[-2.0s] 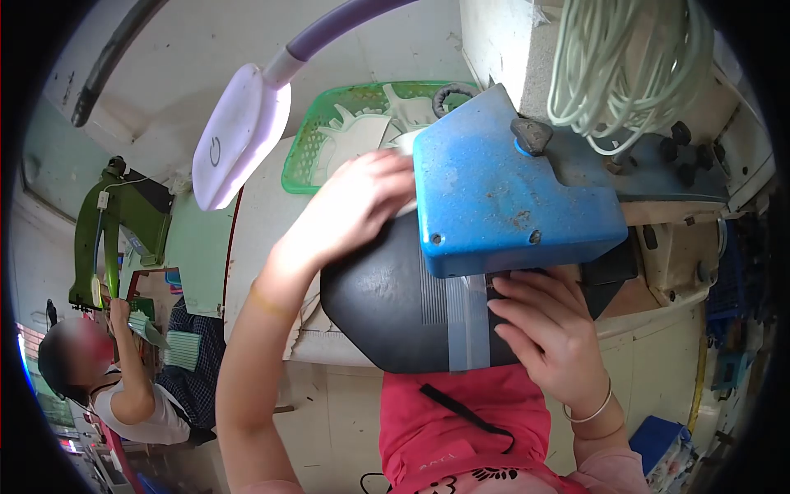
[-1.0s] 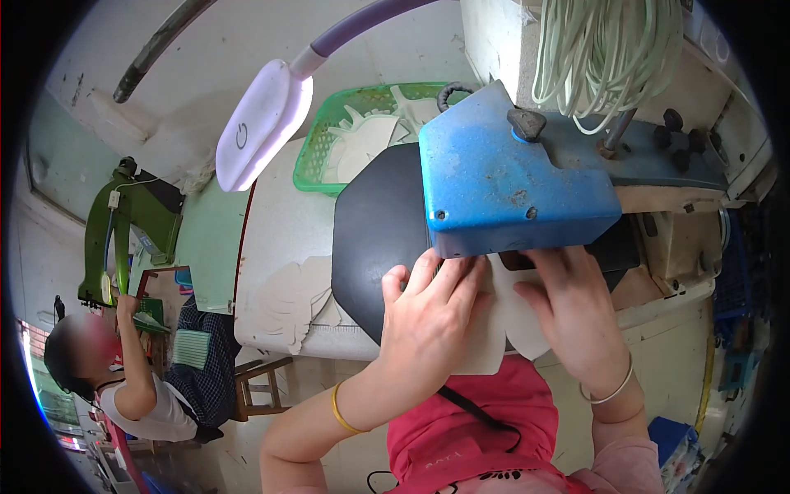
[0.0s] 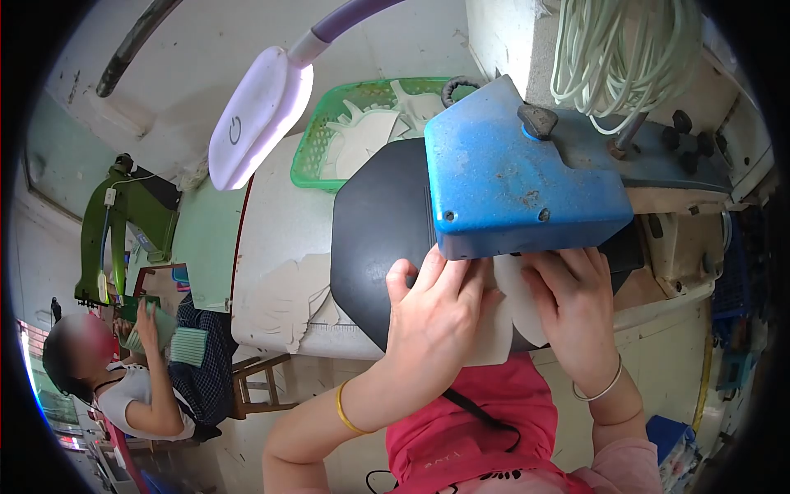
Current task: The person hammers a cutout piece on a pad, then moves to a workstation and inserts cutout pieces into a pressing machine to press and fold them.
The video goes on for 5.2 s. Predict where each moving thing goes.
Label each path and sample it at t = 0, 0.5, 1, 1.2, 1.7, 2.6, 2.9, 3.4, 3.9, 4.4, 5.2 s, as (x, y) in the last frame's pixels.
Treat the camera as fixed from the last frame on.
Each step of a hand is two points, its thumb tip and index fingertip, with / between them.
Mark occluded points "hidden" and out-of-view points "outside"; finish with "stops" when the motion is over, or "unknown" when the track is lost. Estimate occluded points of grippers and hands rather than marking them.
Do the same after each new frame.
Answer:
white cutout piece: (501, 303) (492, 292) (413, 221) (410, 211) (403, 197) (374, 154) (366, 144) stops
white cutout piece: (291, 294) (291, 294) (291, 294) (291, 294) (291, 294) (291, 294) (301, 293) (413, 338) (467, 334) stops
left hand: (485, 297)/(481, 253) (450, 284)/(460, 263) (458, 288)/(472, 261) (459, 291)/(475, 261) (465, 284)/(471, 257) (296, 205)/(297, 196) (321, 277)/(320, 251) (417, 300)/(428, 290) (455, 314)/(472, 265) (457, 312)/(480, 262) (479, 316)/(479, 261)
right hand: (532, 276)/(531, 255) (527, 273)/(527, 251) (512, 284)/(515, 255) (511, 284)/(510, 251) (513, 288)/(511, 259) (510, 392)/(502, 375) (476, 416)/(464, 402) (523, 358)/(522, 339) (503, 296)/(506, 281) stops

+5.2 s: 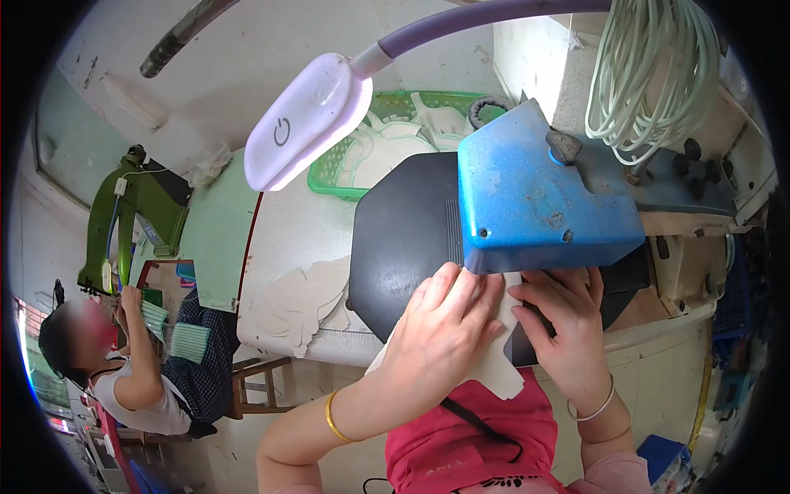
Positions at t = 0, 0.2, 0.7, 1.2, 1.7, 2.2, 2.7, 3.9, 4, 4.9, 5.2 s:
white cutout piece: (489, 348) (498, 341) (497, 315) (501, 290) (450, 216) (442, 209) (435, 202) (521, 334) (523, 333) (523, 325) (528, 325)
left hand: (494, 328)/(497, 276) (496, 322)/(494, 271) (485, 313)/(493, 272) (493, 313)/(493, 276) (482, 293)/(490, 268) (458, 244)/(479, 232) (402, 234)/(443, 220) (501, 342)/(503, 289) (501, 338)/(504, 287) (513, 331)/(514, 292) (511, 329)/(512, 288)
right hand: (518, 309)/(520, 296) (518, 310)/(519, 295) (517, 314)/(518, 292) (526, 311)/(529, 293) (531, 303)/(529, 275) (513, 319)/(511, 287) (526, 352)/(526, 320) (540, 335)/(558, 300) (540, 332)/(557, 299) (540, 296)/(530, 266) (546, 294)/(542, 271)

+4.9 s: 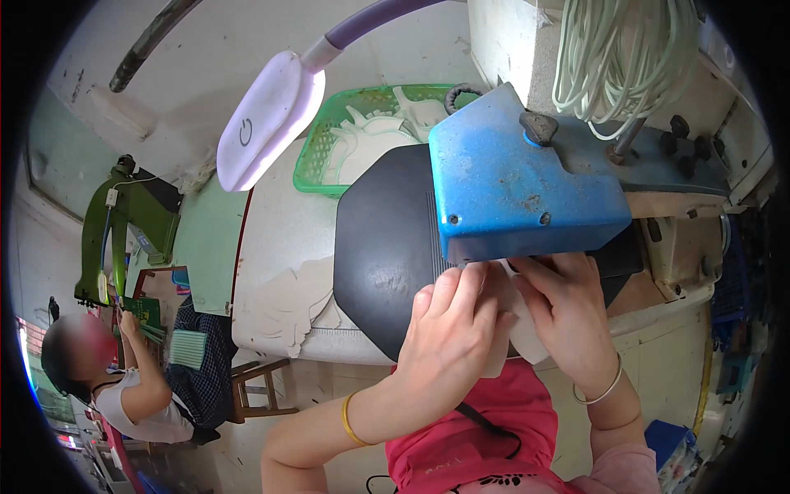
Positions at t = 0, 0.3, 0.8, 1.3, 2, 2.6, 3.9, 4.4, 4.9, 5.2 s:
white cutout piece: (512, 315) (518, 315) (496, 297) (414, 221) (403, 205) (389, 157) (355, 156) stops
white cutout piece: (291, 300) (291, 300) (291, 300) (291, 300) (291, 300) hidden (299, 285) (229, 302) (417, 341) (438, 338)
left hand: (501, 322)/(498, 281) (498, 319)/(496, 277) (462, 295)/(467, 273) (464, 298)/(475, 259) (476, 290)/(479, 262) (357, 143)/(350, 137) (320, 265)/(313, 246) (243, 276)/(240, 257) (464, 313)/(474, 275) (481, 309)/(481, 264)
right hand: (527, 285)/(514, 254) (533, 282)/(527, 259) (527, 281)/(530, 261) (510, 292)/(515, 257) (511, 296)/(512, 264) (531, 340)/(529, 315) (514, 401)/(507, 384) (526, 396)/(523, 378) (509, 323)/(509, 290) (501, 311)/(501, 283)

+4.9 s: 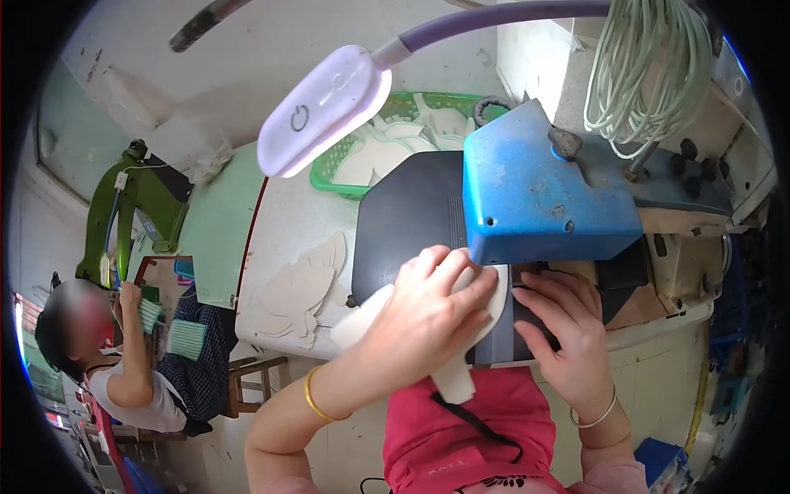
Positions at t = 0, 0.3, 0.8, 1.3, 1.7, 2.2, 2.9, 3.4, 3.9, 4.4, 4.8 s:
white cutout piece: (451, 333) (466, 339) (477, 339) (486, 336) (499, 323) (504, 294) (464, 283) (459, 307) (455, 328) (520, 321) (520, 316)
left hand: (479, 315)/(491, 279) (495, 313)/(498, 269) (502, 315)/(505, 274) (498, 317)/(503, 267) (489, 308)/(500, 265) (487, 300)/(502, 263) (476, 265)/(489, 239) (468, 207)/(484, 194) (433, 325)/(450, 293) (503, 339)/(492, 302) (511, 329)/(498, 293)
right hand: (521, 327)/(524, 295) (515, 315)/(516, 288) (525, 311)/(523, 291) (530, 320)/(531, 300) (531, 322)/(533, 306) (535, 310)/(537, 295) (532, 296)/(532, 276) (518, 309)/(519, 287) (486, 361)/(483, 316) (546, 325)/(552, 288) (542, 304)/(542, 270)

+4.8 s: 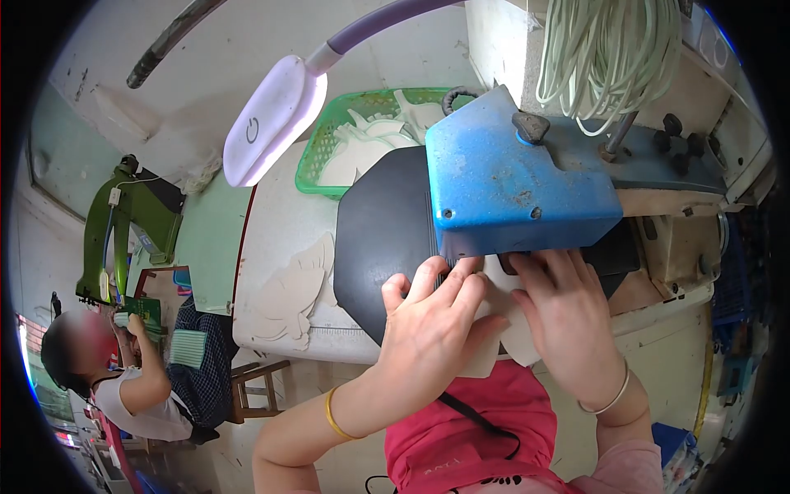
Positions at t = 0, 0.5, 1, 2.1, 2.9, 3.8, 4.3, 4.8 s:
white cutout piece: (500, 309) (499, 308) (502, 299) (413, 210) (419, 188) hidden hidden (387, 144)
left hand: (494, 322)/(477, 286) (498, 317)/(478, 287) (487, 305)/(476, 267) (459, 295)/(471, 264) (409, 193)/(401, 156) (310, 267)/(305, 244) (338, 109)/(344, 86) (355, 177)/(351, 166)
right hand: (524, 295)/(522, 259) (515, 285)/(502, 249) (531, 279)/(528, 249) (501, 292)/(507, 257) (511, 304)/(513, 274) (464, 418)/(445, 402) (465, 411)/(445, 398) (504, 385)/(495, 377)

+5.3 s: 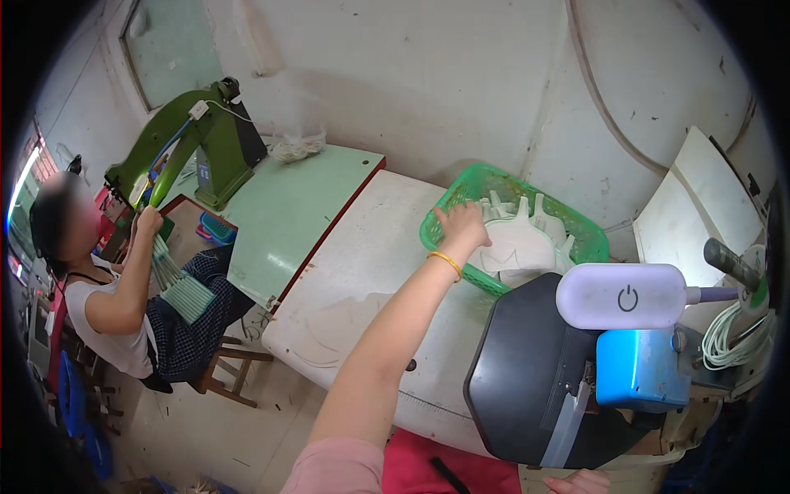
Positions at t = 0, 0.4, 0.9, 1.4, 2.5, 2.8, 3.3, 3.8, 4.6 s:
white cutout piece: (339, 324) (339, 324) (339, 324) (339, 324) (544, 447) (542, 448) (555, 447) (557, 447) (561, 448)
bunch of white cutout pieces: (512, 251) (539, 233) (562, 241) stops
left hand: (488, 247)/(467, 212) (510, 232)/(502, 204) (543, 244)/(537, 200) (526, 261)/(538, 251) (566, 409)/(585, 398) (567, 424)/(587, 400) (574, 424)/(589, 399) (569, 430)/(588, 400) (564, 429)/(589, 400)
right hand: (545, 492)/(544, 482) outside/(546, 483) (544, 493)/(546, 482) outside outside (594, 447)/(601, 439) (588, 426)/(594, 419) stops

